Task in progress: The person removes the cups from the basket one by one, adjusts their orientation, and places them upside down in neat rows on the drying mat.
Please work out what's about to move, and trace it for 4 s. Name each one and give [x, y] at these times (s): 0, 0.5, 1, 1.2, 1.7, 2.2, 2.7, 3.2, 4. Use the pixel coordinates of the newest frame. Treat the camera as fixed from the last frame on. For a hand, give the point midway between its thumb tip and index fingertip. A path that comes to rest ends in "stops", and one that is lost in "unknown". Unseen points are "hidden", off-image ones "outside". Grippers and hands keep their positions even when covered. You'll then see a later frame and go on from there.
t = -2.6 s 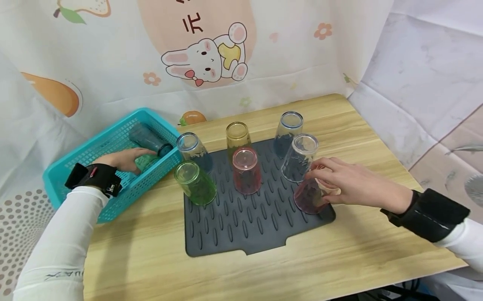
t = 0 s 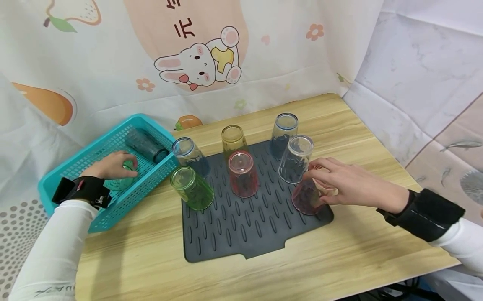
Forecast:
light green transparent cup: [121, 174] [109, 169] [113, 158] [126, 159] [150, 158] [201, 176] [229, 190] [248, 201] [252, 204]
left hand: [138, 174] [126, 168] [125, 167] [136, 171] [159, 181] [202, 208] [227, 229] [240, 246] [220, 248]
right hand: [317, 192] [315, 192] [313, 193] [314, 193] [309, 186] [268, 164] [252, 165] [255, 185] [262, 194]

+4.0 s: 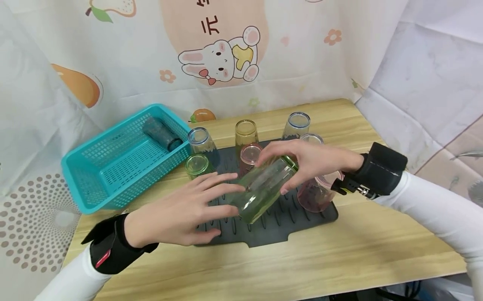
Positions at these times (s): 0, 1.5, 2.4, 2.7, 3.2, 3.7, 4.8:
light green transparent cup: [264, 189] [260, 206] [257, 208] [258, 208] [257, 208] [263, 202] [263, 202]
left hand: [232, 226] [208, 226] [204, 224] [204, 224] [203, 223] [176, 198] [164, 145]
right hand: [273, 181] [266, 207] [260, 208] [259, 207] [257, 208] [247, 184] [254, 159]

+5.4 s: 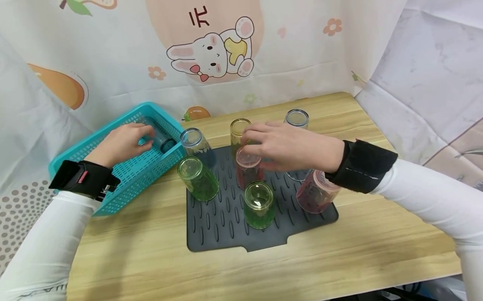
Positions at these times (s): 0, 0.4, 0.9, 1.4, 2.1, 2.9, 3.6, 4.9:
dark gray transparent cup: [156, 135] [156, 135] [159, 138] [158, 140] [154, 141] [152, 146] [140, 139] [137, 130]
left hand: [154, 142] [153, 135] [162, 136] [164, 144] [166, 145] [163, 148] [149, 136] [132, 115]
right hand: [258, 161] [266, 161] [272, 162] [274, 161] [270, 161] stops

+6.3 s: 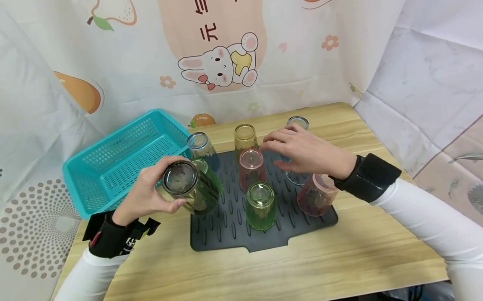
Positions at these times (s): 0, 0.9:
dark gray transparent cup: [192, 186] [202, 213]
left hand: [190, 180] [203, 208]

